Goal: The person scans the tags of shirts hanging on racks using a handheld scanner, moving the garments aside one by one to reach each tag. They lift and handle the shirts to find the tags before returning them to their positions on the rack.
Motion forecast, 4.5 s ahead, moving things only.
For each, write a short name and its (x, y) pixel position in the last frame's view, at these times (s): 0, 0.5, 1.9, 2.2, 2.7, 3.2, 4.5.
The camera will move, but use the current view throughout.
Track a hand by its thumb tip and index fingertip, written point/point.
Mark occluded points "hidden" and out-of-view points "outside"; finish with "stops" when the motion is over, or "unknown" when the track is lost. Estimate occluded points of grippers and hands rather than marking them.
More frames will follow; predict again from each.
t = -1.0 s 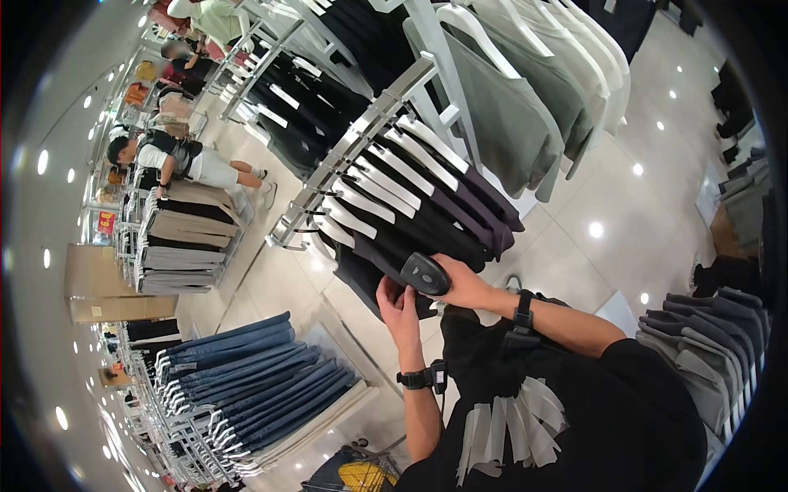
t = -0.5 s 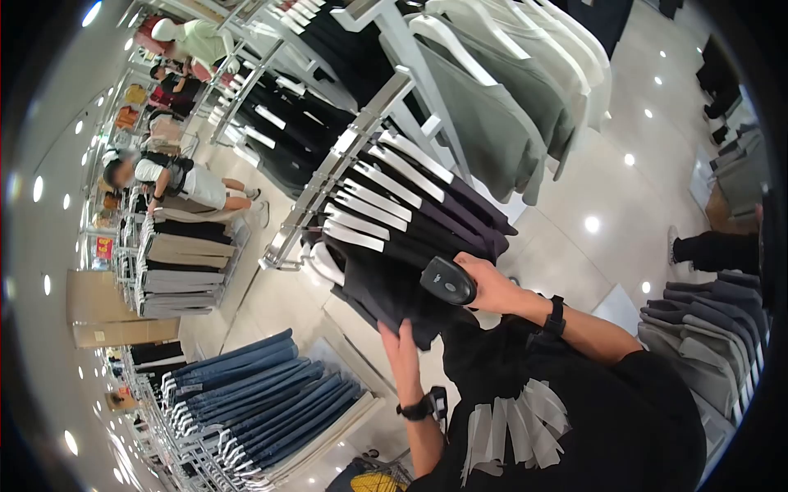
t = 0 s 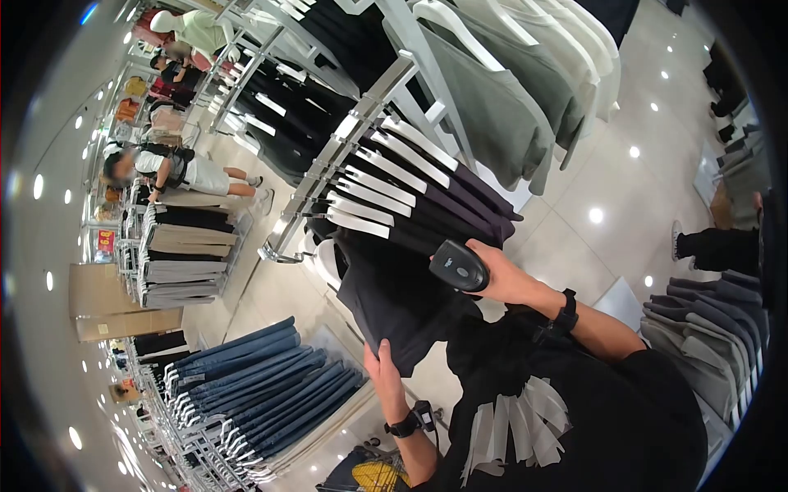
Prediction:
black handheld scanner: (459, 267) (451, 285) (442, 283) (449, 272) (430, 280) (352, 277) (298, 181)
dark gray shirt on hanger: (358, 310) (359, 292) (372, 300) (400, 267) (366, 241) (357, 235) (357, 235)
dark gray shirt on hanger: (392, 301) (389, 279) (380, 286) (404, 260) (322, 197) stops
left hand: (382, 340)/(375, 330) (413, 305)/(396, 293) (396, 318)/(361, 305) (433, 281)/(379, 271) (437, 287)/(393, 270) (389, 323)/(390, 309) (298, 239)/(301, 234)
right hand: (458, 290)/(459, 268) (453, 307)/(452, 283) (445, 303)/(438, 282) (445, 295)/(440, 271) (413, 298)/(408, 281) (349, 291)/(350, 291) (284, 191)/(294, 186)

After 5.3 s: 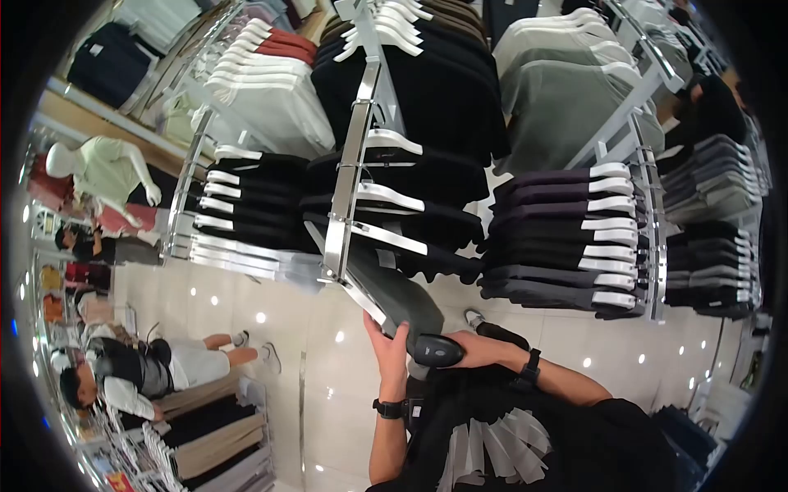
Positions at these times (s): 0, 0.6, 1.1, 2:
black handheld scanner: (435, 351) (514, 274) (446, 313) (504, 249)
gray-green shirt on hanger: (400, 299) (397, 292) (383, 322) (387, 334)
black shirt on hanger: (437, 262) (437, 262) (406, 268) (406, 280)
left hand: (405, 321)/(372, 305) (416, 315)/(397, 291) (424, 299)/(404, 295) (420, 311)/(399, 298)
right hand: (440, 369)/(430, 348) (489, 276)/(491, 260) (448, 331)/(440, 313) (478, 254)/(480, 245)

